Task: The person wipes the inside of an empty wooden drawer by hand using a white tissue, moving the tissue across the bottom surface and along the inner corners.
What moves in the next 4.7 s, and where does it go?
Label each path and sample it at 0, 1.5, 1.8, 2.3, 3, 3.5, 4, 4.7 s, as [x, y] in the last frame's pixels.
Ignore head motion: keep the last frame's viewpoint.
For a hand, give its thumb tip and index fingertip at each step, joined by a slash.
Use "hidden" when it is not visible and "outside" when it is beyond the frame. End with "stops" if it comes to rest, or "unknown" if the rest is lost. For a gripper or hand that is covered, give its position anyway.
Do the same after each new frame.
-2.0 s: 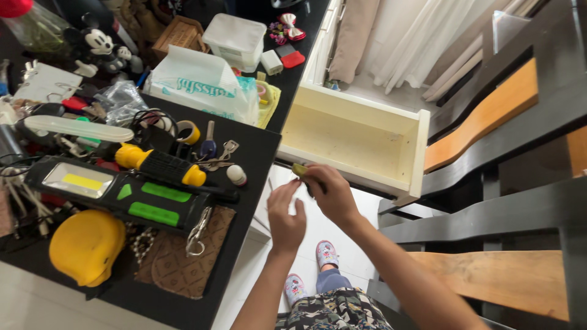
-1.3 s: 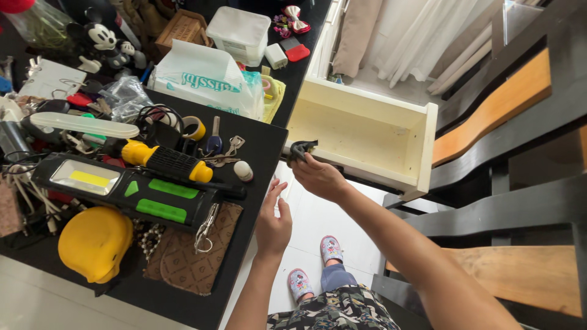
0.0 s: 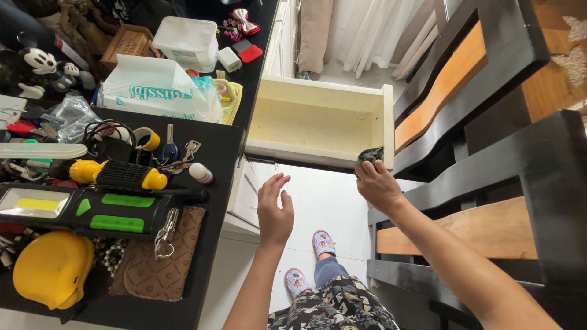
olive-green and black cleaning cloth: [371, 156] [331, 67] [306, 59] [287, 85] [305, 85] [342, 91] [369, 89] [354, 74]
left hand: [284, 193]/[288, 178] [289, 92]/[291, 80] [285, 85]/[284, 71] [288, 89]/[284, 74] [291, 92]/[284, 72] [290, 95]/[285, 75] [290, 97]/[285, 76] [287, 95]/[288, 84]
right hand: [367, 181]/[369, 182] [339, 48]/[328, 47] [311, 41]/[304, 42] [274, 73]/[277, 76] [300, 74]/[297, 79] [338, 78]/[336, 89] [360, 77]/[366, 86] [355, 59]/[346, 64]

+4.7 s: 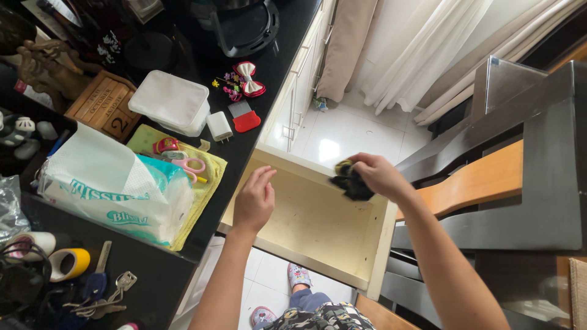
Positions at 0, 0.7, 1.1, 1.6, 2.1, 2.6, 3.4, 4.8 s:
olive-green and black cleaning cloth: [351, 181] [271, 195] [261, 164] [262, 164] [263, 164] [302, 188] [344, 207] [264, 176]
left hand: [268, 185]/[273, 172] [251, 196]/[250, 175] [252, 194]/[250, 172] [252, 189]/[250, 170] [255, 192]/[254, 174] [257, 194]/[258, 179] [259, 196]/[260, 182] [259, 193]/[259, 174]
right hand: [356, 166]/[345, 164] [269, 222]/[255, 215] [251, 200]/[244, 190] [237, 191]/[236, 175] [246, 190]/[245, 167] [295, 203]/[294, 185] [341, 220]/[343, 201] [248, 212]/[246, 185]

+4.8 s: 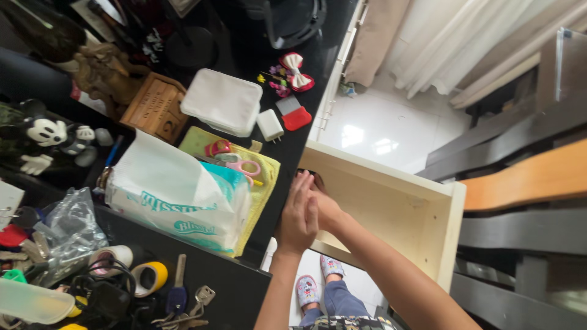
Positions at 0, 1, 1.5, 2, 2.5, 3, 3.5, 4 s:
olive-green and black cleaning cloth: [307, 175] [384, 214] [320, 195] hidden hidden hidden [336, 226] [373, 231]
right hand: [292, 212]/[288, 185] [388, 232]/[388, 206] [319, 197]/[312, 175] [294, 172]/[286, 166] [283, 214]/[278, 206] [288, 219]/[282, 205] [359, 241]/[335, 246] [390, 231]/[367, 239]

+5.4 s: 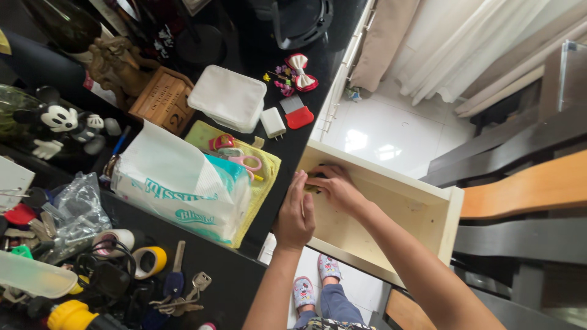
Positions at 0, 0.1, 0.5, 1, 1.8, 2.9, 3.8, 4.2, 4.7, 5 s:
olive-green and black cleaning cloth: [315, 183] [322, 189] [357, 224] [370, 246] hidden [346, 245] [383, 226] [348, 204] [385, 219] [394, 222]
left hand: [307, 194]/[303, 174] [307, 196]/[304, 176] [307, 197]/[305, 178] [308, 197]/[305, 177] [311, 195]/[308, 174] [312, 200]/[313, 184] [314, 202]/[316, 191] [312, 199]/[313, 188] [356, 226]/[352, 212] [355, 230]/[351, 216]
right hand: [324, 190]/[307, 180] [338, 198]/[317, 188] [371, 232]/[352, 225] [375, 251]/[359, 244] [283, 186]/[281, 174] [363, 255]/[343, 255] [394, 241]/[379, 237] [343, 221]/[337, 195] [369, 227]/[379, 215] [375, 231]/[388, 223]

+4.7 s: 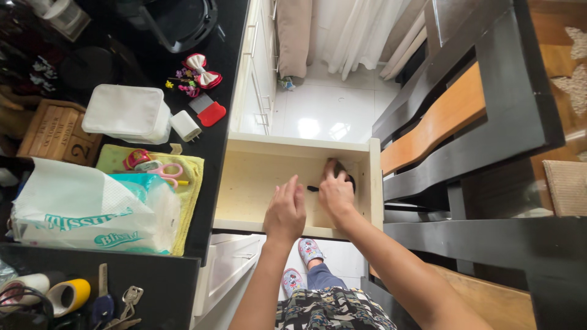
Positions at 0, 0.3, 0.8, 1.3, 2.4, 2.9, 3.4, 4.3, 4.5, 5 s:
olive-green and black cleaning cloth: [338, 174] [345, 173] [348, 170] [337, 189] [328, 199] [325, 195] [318, 203] [322, 180] stops
right hand: [325, 187]/[331, 173] [332, 188]/[341, 176] [336, 181]/[350, 175] [335, 184]/[340, 183] [331, 186]/[347, 171] [330, 180]/[340, 174] [321, 194]/[340, 178] [335, 163]/[354, 154] [334, 164]/[352, 155] [334, 169]/[347, 159]

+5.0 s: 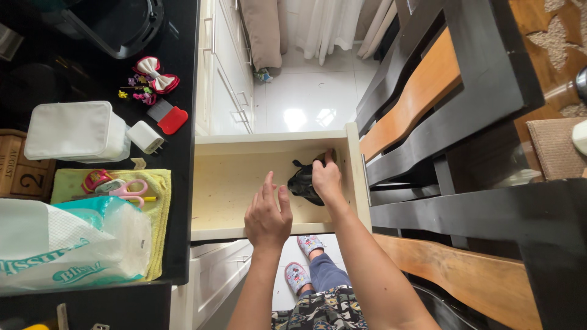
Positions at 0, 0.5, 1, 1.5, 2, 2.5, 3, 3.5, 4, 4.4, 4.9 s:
olive-green and black cleaning cloth: [306, 180] [306, 189] [311, 195] [310, 178] [318, 179] [320, 177] [318, 177] [308, 184] [319, 174] [318, 178] [321, 180]
right hand: [317, 162]/[330, 149] [317, 173]/[327, 159] [321, 181]/[326, 169] [306, 175]/[330, 152] [321, 177]/[327, 155] [324, 180]/[324, 157] [326, 183]/[319, 160] [318, 194]/[306, 172] [320, 180]/[329, 161] [320, 180]/[328, 154] [324, 184]/[323, 171]

